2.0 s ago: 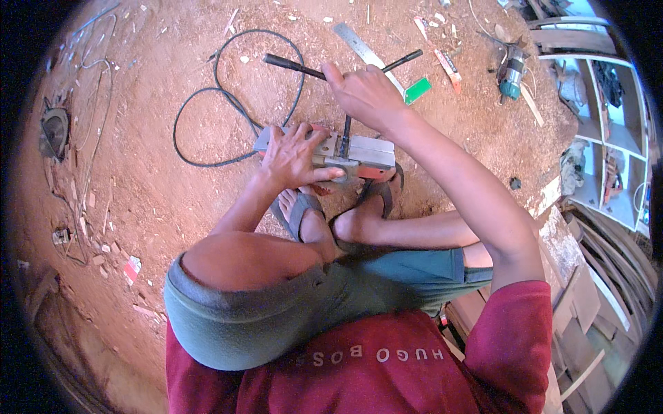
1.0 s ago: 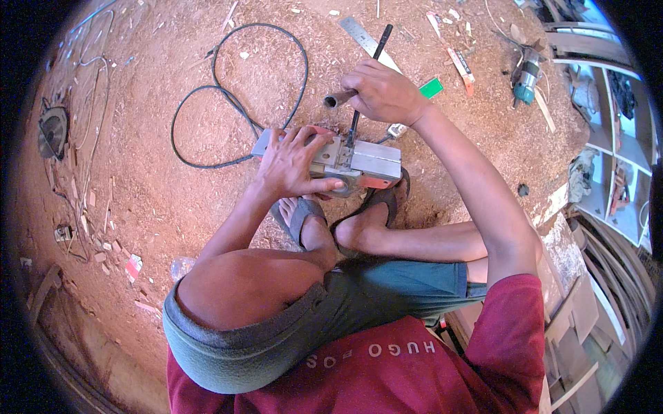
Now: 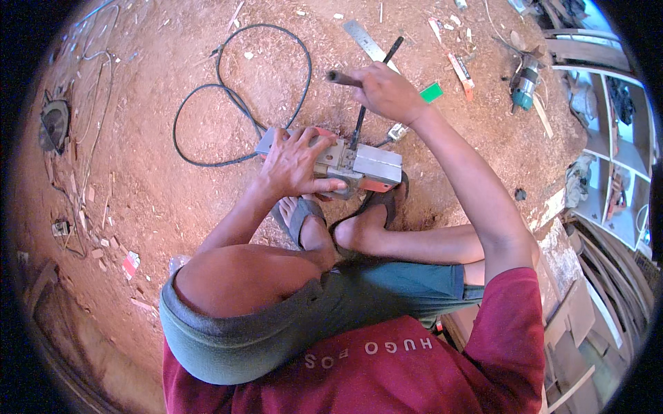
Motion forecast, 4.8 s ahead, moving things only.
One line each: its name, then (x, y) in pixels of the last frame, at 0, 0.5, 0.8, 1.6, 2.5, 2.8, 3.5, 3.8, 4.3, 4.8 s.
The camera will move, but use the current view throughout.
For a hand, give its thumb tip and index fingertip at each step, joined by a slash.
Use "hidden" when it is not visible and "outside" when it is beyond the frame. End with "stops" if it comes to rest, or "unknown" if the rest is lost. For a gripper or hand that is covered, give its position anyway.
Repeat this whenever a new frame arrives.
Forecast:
black Y-shaped socket wrench: (368, 87) (370, 95) (364, 95) (364, 93) (424, 65) (460, 106) (385, 89) (360, 81) (355, 77) (345, 84)
left hand: (341, 190)/(331, 140) (339, 189)/(333, 139) (340, 189)/(331, 140) (342, 190)/(332, 139) (331, 202)/(345, 187) (320, 191)/(312, 185) (321, 184)/(308, 178) (288, 119)/(281, 110) (310, 40)/(316, 40) (296, 32)/(306, 33)
right hand: (355, 92)/(351, 77) (357, 103)/(351, 87) (355, 104)/(345, 89) (351, 98)/(350, 81) (421, 55)/(431, 51) (459, 97)/(465, 94) (383, 94)/(383, 88) (364, 89)/(358, 86) (363, 83)/(357, 83) (386, 75)/(381, 73)

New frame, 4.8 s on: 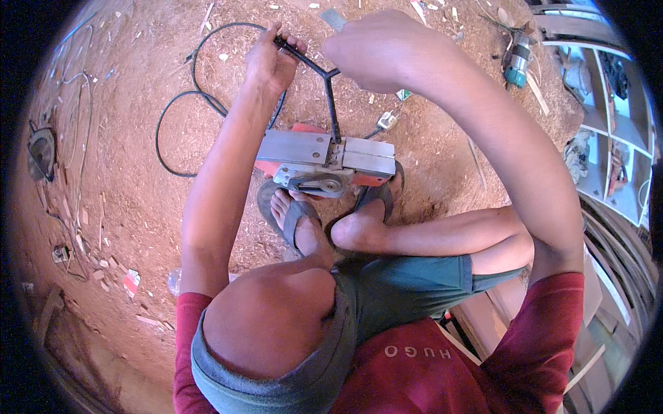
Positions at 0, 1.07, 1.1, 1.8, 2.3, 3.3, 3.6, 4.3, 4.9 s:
black Y-shaped socket wrench: (327, 76) (333, 80) (332, 80) (343, 76) (336, 74) (341, 87) (337, 85) (346, 84) (335, 85)
left hand: (271, 26)/(282, 26) (293, 24)/(304, 28) (294, 24)/(304, 28) (291, 75)/(295, 58) (218, 12)/(240, 11) (277, 20)/(295, 23) (249, 34)/(271, 34) (248, 45)/(263, 58) (234, 62)/(249, 73)
right hand: (369, 61)/(364, 59) (352, 65)/(351, 69) (353, 65)/(353, 69) (353, 60)/(343, 51) (390, 58)/(379, 56) (378, 98)/(384, 99) (379, 75)/(391, 76) (389, 69)/(398, 60) (370, 57)/(384, 49)

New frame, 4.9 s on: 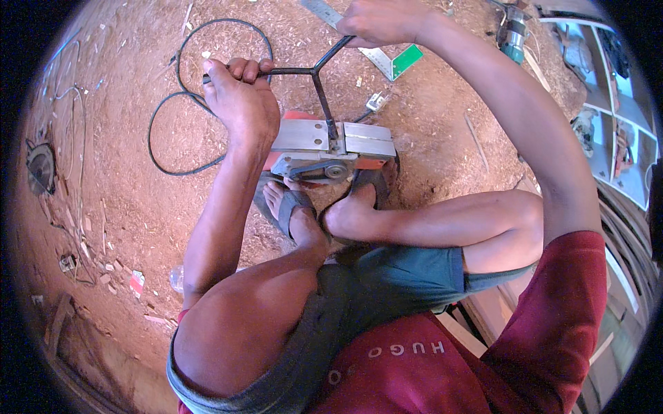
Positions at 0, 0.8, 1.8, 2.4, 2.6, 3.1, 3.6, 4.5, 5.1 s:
black Y-shaped socket wrench: (315, 71) (344, 48) (342, 82) (310, 83) (312, 85) (315, 79) (319, 75) (452, 91) (445, 107)
orange and silver electric planer: (325, 145) (325, 145) (325, 145) (308, 150) (308, 149) (308, 149) (308, 149) (316, 147) (306, 148)
left hand: (210, 60)/(226, 69) (208, 13)/outside (271, 20)/(304, 23) (272, 108)/(265, 116) (237, 30)/(281, 26) (229, 28)/(246, 35) (196, 70)/(242, 58) (327, 183)/(324, 164) (327, 181)/(321, 164)
right hand: (352, 40)/(366, 31) (359, 19)/(371, 10) (392, 84)/(406, 78) (339, 72)/(366, 60) (348, 79)/(376, 71) (350, 72)/(380, 63) (350, 52)/(339, 33) (444, 90)/(447, 81) (326, 136)/(327, 129)

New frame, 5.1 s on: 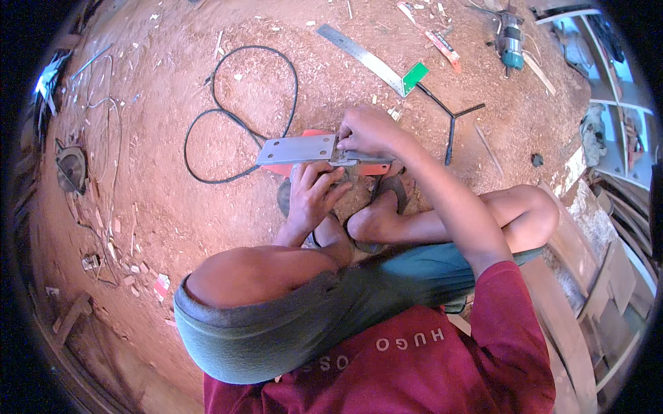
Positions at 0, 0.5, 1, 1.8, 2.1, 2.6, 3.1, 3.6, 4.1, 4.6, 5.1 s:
right hand: (343, 148)/(344, 142) (347, 146)/(342, 141) (348, 146)/(340, 148) (350, 149)/(338, 150) (354, 151)/(341, 151) (350, 133)/(346, 130) (353, 138)/(350, 136) (349, 142)/(345, 139) (348, 142)/(347, 139) (348, 142)/(348, 138) (351, 162)/(344, 158)

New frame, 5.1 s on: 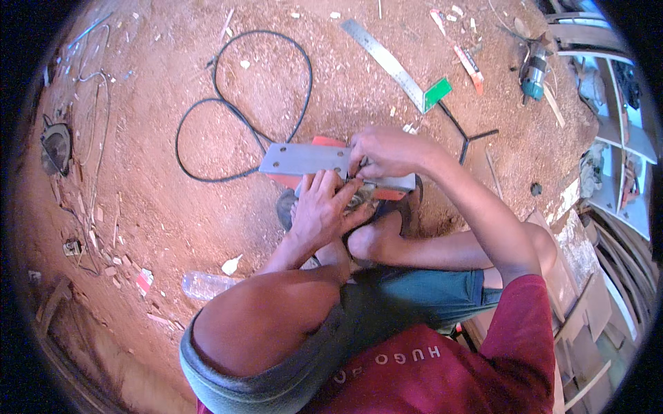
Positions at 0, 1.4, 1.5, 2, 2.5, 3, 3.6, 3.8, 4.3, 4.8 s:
steel try square with green handle: (394, 66) (386, 73) (387, 72) (401, 70) (367, 134) (358, 142) stops
left hand: (366, 210)/(357, 181) (349, 201)/(326, 198) (352, 197)/(330, 195) (346, 209)/(339, 188) (358, 208)/(346, 189) stops
right hand: (364, 179)/(356, 173) (417, 85)/(455, 81) (422, 80)/(463, 83) (464, 53)/(457, 54) (438, 94)/(434, 102) (419, 97)/(418, 107) (417, 98)/(416, 108) stops

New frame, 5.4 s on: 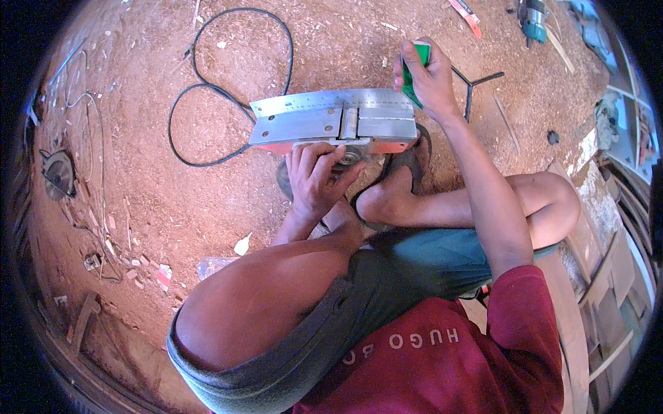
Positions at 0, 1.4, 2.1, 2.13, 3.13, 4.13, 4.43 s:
steel try square with green handle: (346, 98) (347, 97) (348, 97) (348, 97) (349, 97) (353, 115) (349, 117)

